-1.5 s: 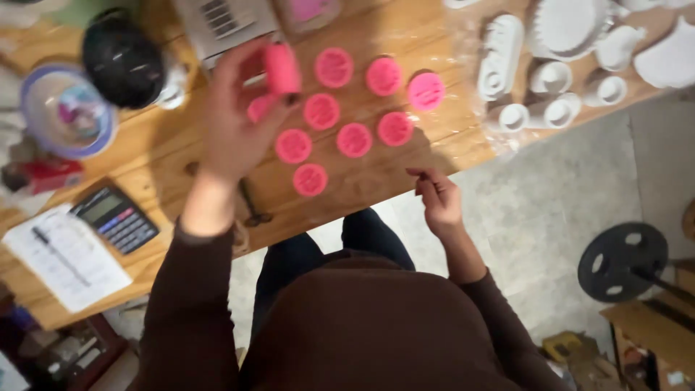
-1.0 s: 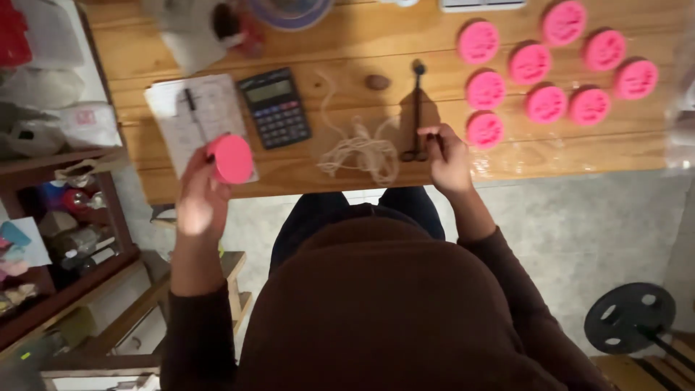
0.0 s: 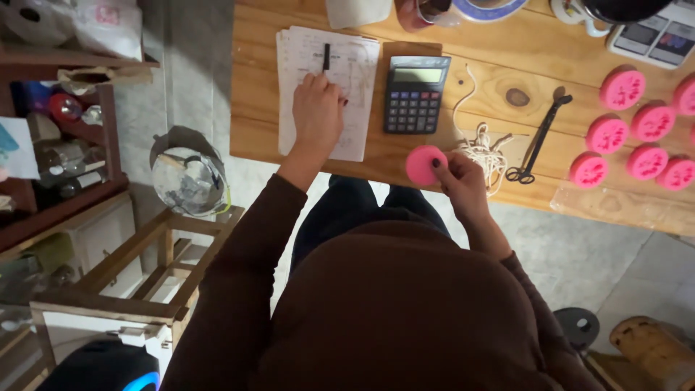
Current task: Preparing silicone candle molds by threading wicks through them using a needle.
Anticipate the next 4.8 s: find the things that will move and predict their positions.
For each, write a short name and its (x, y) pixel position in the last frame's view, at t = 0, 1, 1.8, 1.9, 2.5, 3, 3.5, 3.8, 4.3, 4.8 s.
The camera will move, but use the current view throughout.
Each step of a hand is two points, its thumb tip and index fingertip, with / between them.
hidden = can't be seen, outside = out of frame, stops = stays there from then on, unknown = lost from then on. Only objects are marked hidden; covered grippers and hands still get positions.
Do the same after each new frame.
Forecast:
pink silicone flower mold: (426, 165) (401, 158) (435, 201) (439, 206) (414, 224) (421, 247) (421, 246) (427, 238) (446, 245) (453, 231)
short white candle wick: hidden (406, 183) (479, 220) (489, 232) (475, 273) (442, 266) (439, 265) (450, 250) hidden hidden
left hand: (345, 104)/(341, 98) (396, 190)/(393, 184) (393, 216)/(418, 194) (395, 223)/(425, 196) (384, 234)/(422, 209) (392, 262)/(404, 242) (396, 261)/(403, 242) (399, 256)/(402, 239) (427, 281)/(419, 242) (416, 270)/(421, 234)
right hand: (436, 163)/(433, 163) (408, 190)/(409, 178) (478, 222)/(484, 216) (484, 237)/(493, 228) (465, 267)/(499, 270) (457, 264)/(490, 275) (458, 262)/(493, 276) (454, 255)/(492, 271) (460, 225)/(487, 240) (452, 199)/(464, 186)

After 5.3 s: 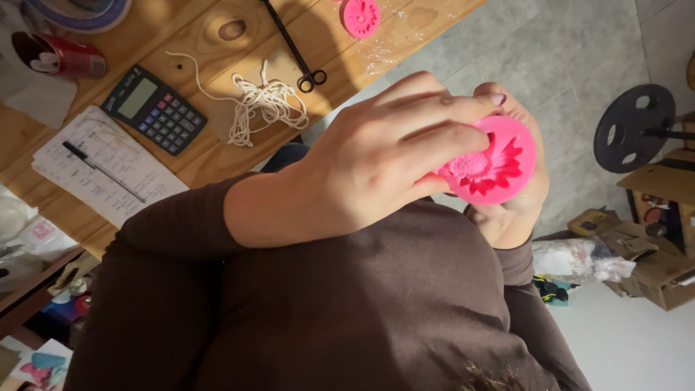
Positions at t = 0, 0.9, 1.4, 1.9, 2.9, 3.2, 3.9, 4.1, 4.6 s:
pink silicone flower mold: (492, 160) (473, 126) (469, 138) (465, 131) (465, 131) (463, 123) (457, 133) (459, 140) (458, 123)
left hand: (442, 193)/(468, 148) (447, 170)/(461, 116) (444, 133)/(456, 126) (456, 150)/(459, 129) (456, 159)/(459, 128) (460, 156)/(462, 121) (448, 159)/(458, 127) (450, 166)/(456, 132) (437, 140)/(448, 124)
right hand: (495, 133)/(490, 115) (482, 148)/(488, 136) (485, 161)/(478, 131) (479, 157)/(480, 144) (484, 158)/(472, 130) (486, 146)/(468, 137) (489, 149)/(469, 144) (490, 158)/(468, 133) (474, 148)/(472, 139)

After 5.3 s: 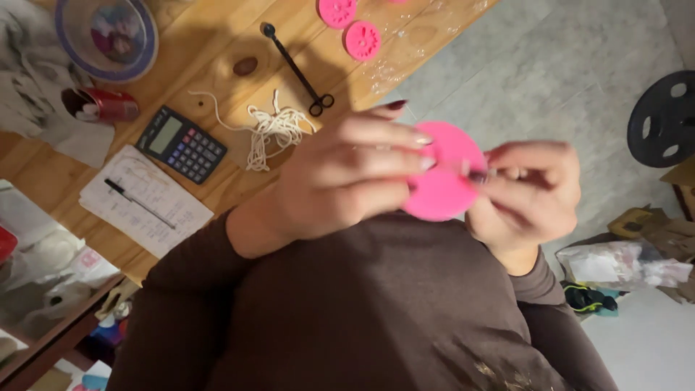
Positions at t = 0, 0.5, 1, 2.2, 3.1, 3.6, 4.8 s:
pink silicone flower mold: (443, 171) (448, 203) (440, 171) (418, 126) (448, 135) (450, 135) (459, 140)
short white candle wick: (462, 168) (463, 222) (445, 146) (425, 142) (426, 135) (440, 132) (443, 143)
left hand: (409, 191)/(402, 175) (407, 227)/(402, 234) (410, 207)/(404, 168) (401, 159)/(403, 132) (427, 184)/(425, 133) (433, 181)/(421, 118) (429, 181)/(436, 139)
right hand: (456, 171)/(477, 172) (454, 206)/(485, 207) (460, 170)/(480, 151) (423, 144)/(437, 139) (438, 144)/(455, 127) (432, 139)/(456, 123) (481, 175)/(462, 119)

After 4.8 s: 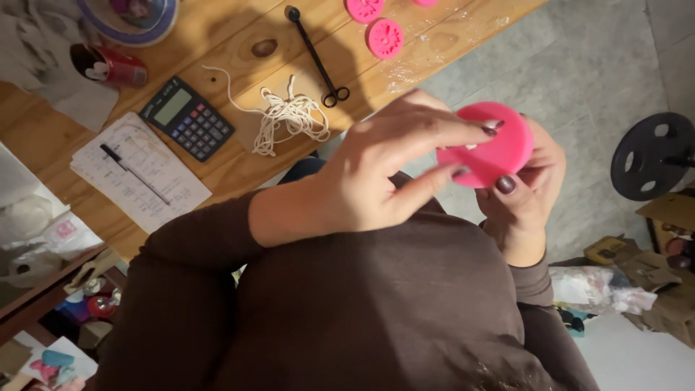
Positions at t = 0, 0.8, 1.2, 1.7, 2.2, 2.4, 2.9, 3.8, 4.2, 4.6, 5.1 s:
pink silicone flower mold: (488, 144) (485, 155) (482, 139) (453, 149) (462, 125) (461, 127) (461, 142) (453, 168) (453, 166) (458, 159) (453, 147)
short white candle wick: (470, 146) (474, 157) (470, 154) (465, 150) (467, 130) (464, 133) (449, 145) (443, 170) (436, 166) (456, 164) (455, 150)
left hand: (458, 180)/(476, 137) (464, 159)/(473, 144) (443, 174)/(463, 97) (419, 165)/(449, 110) (398, 117)/(434, 120) (406, 137)/(427, 130) (419, 156)/(434, 132) (410, 172)/(428, 154) (412, 171)/(431, 148) (396, 152)/(399, 146) (408, 138)/(427, 135)
right hand: (508, 180)/(490, 124) (498, 190)/(485, 156) (447, 170)/(489, 137) (469, 153)/(482, 145) (444, 165)/(490, 93) (445, 168)/(486, 95) (443, 188)/(476, 112) (423, 204)/(488, 122) (423, 202)/(487, 120) (434, 195)/(495, 114) (479, 166)/(489, 139)

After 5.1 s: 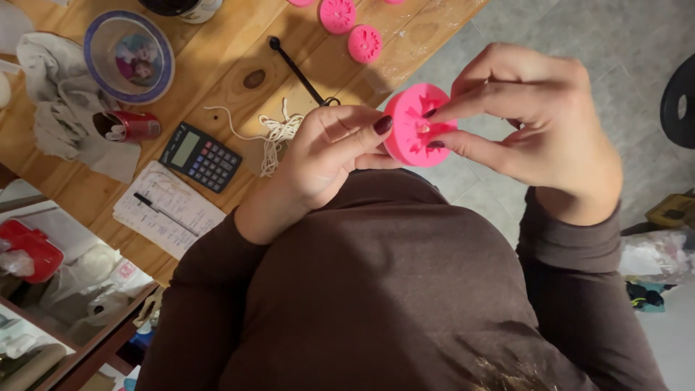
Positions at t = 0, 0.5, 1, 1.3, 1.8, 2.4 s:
pink silicone flower mold: (419, 126) (418, 129) (425, 131) (434, 132) (448, 93) (444, 83)
short white candle wick: (422, 128) (421, 135) (429, 135) (436, 138) (432, 109) (421, 108)
left hand: (374, 127)/(393, 120) (381, 131)/(400, 128) (394, 138)/(407, 132) (389, 137)/(403, 131) (427, 124)/(427, 93) (423, 116)/(408, 110)
right hand: (440, 138)/(440, 111) (436, 143)/(438, 127) (435, 133)/(446, 126) (471, 112)/(466, 90) (450, 92)/(436, 102) (446, 86)/(433, 100)

